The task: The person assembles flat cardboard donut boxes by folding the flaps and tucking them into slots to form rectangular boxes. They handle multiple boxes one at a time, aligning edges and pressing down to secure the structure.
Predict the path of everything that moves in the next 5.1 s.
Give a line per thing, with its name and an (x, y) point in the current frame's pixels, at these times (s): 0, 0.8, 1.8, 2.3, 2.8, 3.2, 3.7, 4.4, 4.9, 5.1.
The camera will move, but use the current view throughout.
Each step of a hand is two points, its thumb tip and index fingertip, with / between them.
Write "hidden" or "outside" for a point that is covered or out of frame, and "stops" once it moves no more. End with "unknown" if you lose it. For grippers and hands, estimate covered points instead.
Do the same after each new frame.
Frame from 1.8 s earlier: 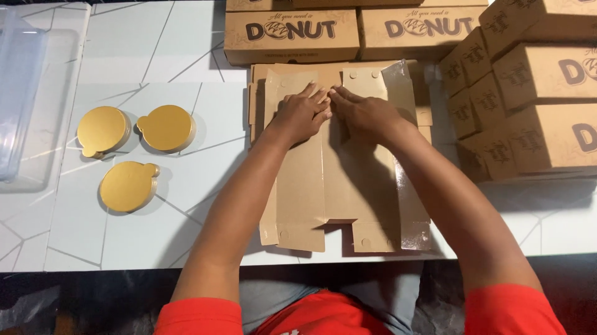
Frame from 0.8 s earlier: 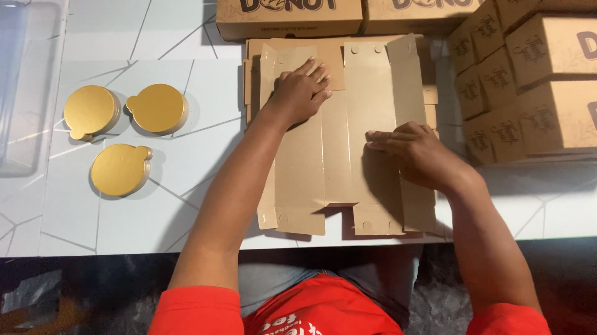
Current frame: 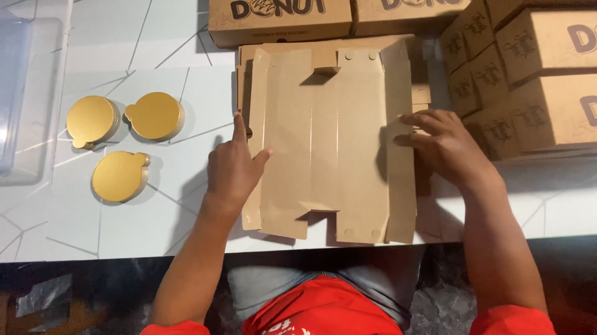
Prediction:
unfolded cardboard donut box: (326, 143) (325, 116) (328, 108) stops
left hand: (269, 149)/(238, 114) (266, 137)/(230, 109) (368, 148)/(388, 112) (371, 145)/(394, 122) (375, 142)/(392, 123) (375, 142)/(392, 122) (375, 143)/(392, 124) (385, 145)/(395, 124) (389, 155)/(392, 128) (390, 154)/(390, 129)
right hand: (419, 140)/(398, 144) (332, 191)/(327, 179) (405, 157)/(401, 138) (433, 163)/(419, 138) (397, 153)/(396, 131) (393, 149)/(396, 129) (393, 168)/(403, 139) (415, 167)/(419, 148) (399, 165)/(393, 145) (399, 167)/(393, 145)

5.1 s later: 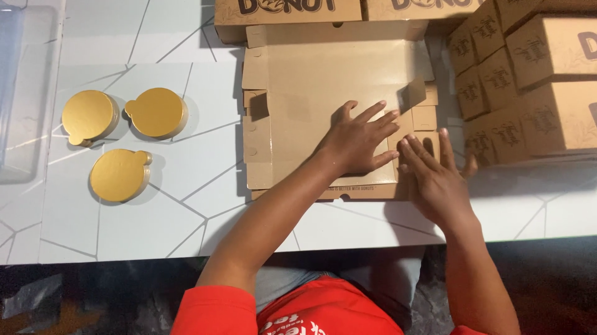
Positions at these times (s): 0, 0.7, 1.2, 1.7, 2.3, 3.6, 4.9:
left hand: (398, 152)/(398, 127) (368, 128)/(385, 119) (350, 130)/(374, 118) (247, 118)/(228, 97) (260, 112)/(247, 88) (258, 114)/(234, 90) (259, 133)/(279, 113)
right hand: (406, 166)/(400, 144) (393, 148)/(387, 137) (337, 122)/(338, 107) (324, 125)/(329, 102) (325, 125)/(329, 102) (323, 127)/(327, 104) (306, 130)/(288, 117)

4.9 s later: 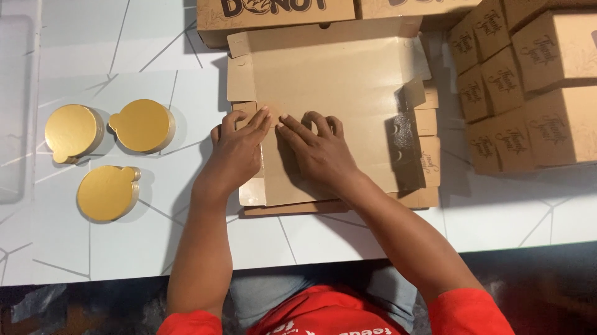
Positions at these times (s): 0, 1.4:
left hand: (252, 144)/(271, 122) (267, 174)/(242, 98)
right hand: (299, 142)/(281, 128) (269, 191)/(286, 132)

